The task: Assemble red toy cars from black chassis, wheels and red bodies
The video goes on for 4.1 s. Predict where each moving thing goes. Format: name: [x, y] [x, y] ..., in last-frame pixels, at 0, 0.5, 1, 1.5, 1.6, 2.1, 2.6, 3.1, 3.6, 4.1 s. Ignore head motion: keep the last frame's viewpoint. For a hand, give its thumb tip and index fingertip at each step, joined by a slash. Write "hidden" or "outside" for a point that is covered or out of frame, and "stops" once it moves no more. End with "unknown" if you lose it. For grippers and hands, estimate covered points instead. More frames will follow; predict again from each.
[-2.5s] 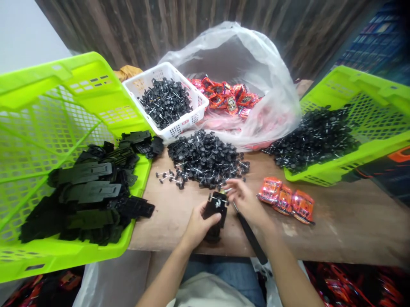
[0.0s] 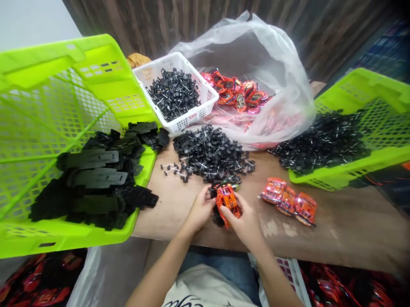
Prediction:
black car chassis: [217, 210] [216, 207] [218, 210] [218, 204] [219, 208] [222, 218] [218, 216] [217, 218] [217, 213] [213, 200]
red car body: [227, 203] [223, 203] [217, 204] [216, 211] [218, 212] [218, 210] [216, 209] [212, 206] [215, 219] [211, 190]
small yellow-tipped hammer: [244, 209] [244, 209] [244, 209] [244, 209] [244, 209] [244, 209] [244, 209] [244, 209] [278, 253] [256, 236]
left hand: [220, 200]/[218, 187] [225, 203]/[221, 190] [219, 207]/[215, 192] [217, 207]/[216, 201] [217, 206]/[215, 204] [212, 218]/[212, 204] [217, 215]/[216, 209] [222, 212]/[219, 211] [212, 204]/[211, 200] [214, 204]/[223, 186]
right hand: [223, 207]/[230, 192] [223, 210]/[229, 195] [222, 210]/[222, 197] [223, 205]/[222, 207] [223, 211]/[221, 208] [230, 211]/[224, 206] [224, 216]/[221, 210] [230, 198]/[225, 208] [267, 261]/[257, 262] [248, 234]/[246, 229]

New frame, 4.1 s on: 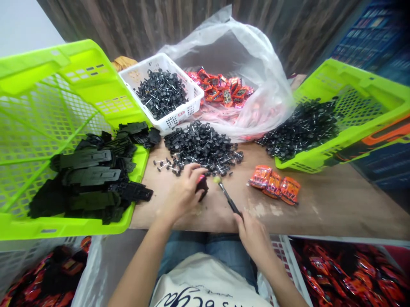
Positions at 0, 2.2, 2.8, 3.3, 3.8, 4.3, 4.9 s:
red car body: [202, 181] [260, 207] stops
black car chassis: hidden [193, 191] [206, 193] [209, 198] [188, 193] [183, 196] [190, 206]
handful of black wheel axles: hidden [293, 128] [256, 150] [249, 155] stops
wheeled pull-back motor: hidden hidden hidden hidden [229, 175] [208, 201] [212, 197]
left hand: [203, 190]/[209, 174] [190, 175]/[188, 179] [207, 175]/[206, 179] [213, 187]/[210, 181] [193, 182]/[189, 179] [188, 190]/[183, 185] [195, 202]/[193, 199]
right hand: [235, 214]/[234, 211] [276, 128]/[290, 129] [254, 149]/[256, 148] [261, 159]/[259, 157] [236, 173]/[232, 172] [204, 201]/[211, 198] [206, 194]/[213, 192]

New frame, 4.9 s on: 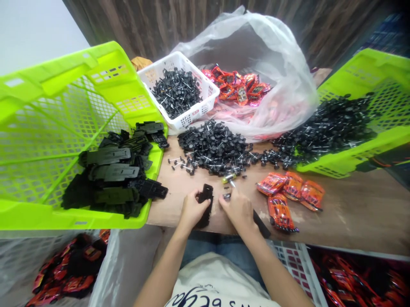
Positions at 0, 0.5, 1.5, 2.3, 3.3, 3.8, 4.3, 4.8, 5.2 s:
black car chassis: [204, 206] [214, 203] [209, 182] [207, 167] [214, 173] [196, 179] [193, 181] [195, 184] [214, 191]
red car body: hidden hidden hidden hidden hidden [228, 205] [215, 189] [230, 191] [224, 191]
wheeled pull-back motor: [227, 197] [218, 188] [204, 170] [196, 163] [203, 168] [188, 169] [185, 171] [188, 173] [212, 185]
metal axle with black wheels: hidden hidden [247, 147] [215, 178] [220, 177] [201, 186] [198, 189] [199, 194] hidden
left hand: [210, 201]/[207, 199] [223, 199]/[221, 198] [212, 174]/[206, 170] [211, 164]/[202, 163] [211, 164]/[205, 163] [197, 173]/[190, 167] [192, 177]/[187, 170] [195, 181]/[188, 171] [220, 192]/[216, 179]
right hand: [221, 194]/[228, 193] [224, 194]/[222, 187] [246, 145]/[247, 143] [217, 181]/[216, 183] unknown

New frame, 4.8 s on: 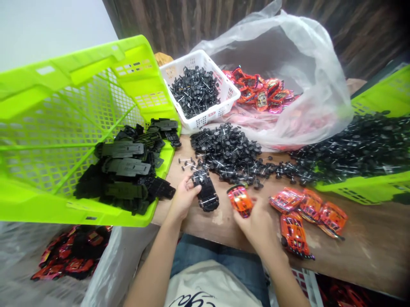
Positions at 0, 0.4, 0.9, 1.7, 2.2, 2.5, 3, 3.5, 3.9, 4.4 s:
small yellow-tipped hammer: [265, 226] [265, 226] [265, 226] [265, 226] [265, 226] [265, 226] [265, 226] [265, 226] [262, 224] [257, 248]
black car chassis: [206, 189] [225, 199] [229, 199] [229, 207] [224, 202] [224, 208] [226, 216] [228, 222] [223, 208] [221, 207]
red car body: [241, 201] [236, 200] [239, 202] [231, 202] [223, 209] [224, 212] [223, 209] [227, 214] [223, 218] [221, 217]
wheeled pull-back motor: [200, 177] [223, 192] hidden hidden hidden hidden hidden hidden hidden hidden
left hand: [206, 186]/[199, 174] [231, 201]/[228, 186] [233, 201]/[232, 186] [229, 206]/[224, 191] [222, 205]/[221, 197] [223, 204]/[220, 203] [221, 216]/[218, 202] [231, 216]/[224, 214] [219, 202]/[215, 196] [217, 200]/[215, 193]
right hand: [236, 208]/[246, 197] [229, 206]/[239, 195] [232, 208]/[241, 195] [233, 205]/[232, 195] [228, 201]/[227, 206] [231, 216]/[230, 216] [229, 218]/[227, 206] [238, 201]/[235, 208] [261, 226]/[264, 228] [264, 264]/[258, 272]

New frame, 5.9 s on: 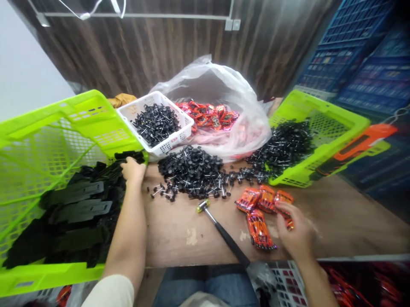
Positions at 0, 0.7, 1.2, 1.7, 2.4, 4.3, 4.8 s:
red car body: [288, 218] [294, 232] stops
black car chassis: [130, 158] [167, 216] [173, 235] [185, 237] [151, 221] hidden [176, 214]
wheeled pull-back motor: hidden [191, 236] [199, 227] [187, 220] [138, 218] hidden [165, 208]
metal axle with black wheels: hidden hidden hidden hidden [166, 215] hidden [183, 219]
left hand: [144, 166]/[135, 162] [172, 210]/[166, 207] [178, 229]/[176, 225] [190, 231]/[191, 229] [151, 215]/[143, 213] unknown
right hand: [278, 214]/[276, 207] [202, 232]/[202, 233] [193, 229]/[195, 222] [194, 224]/[191, 215] [170, 210]/[167, 212] unknown

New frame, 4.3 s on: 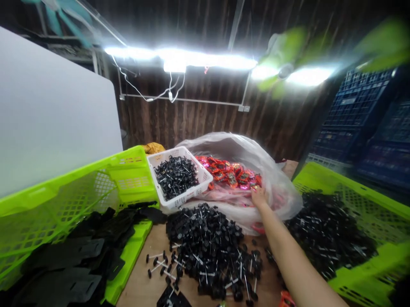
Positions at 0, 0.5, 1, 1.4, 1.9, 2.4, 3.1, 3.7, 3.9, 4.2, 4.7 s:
red car body: hidden [257, 186] outside outside outside outside outside outside outside outside outside
wheeled pull-back motor: hidden [169, 305] outside outside hidden hidden hidden hidden hidden hidden hidden

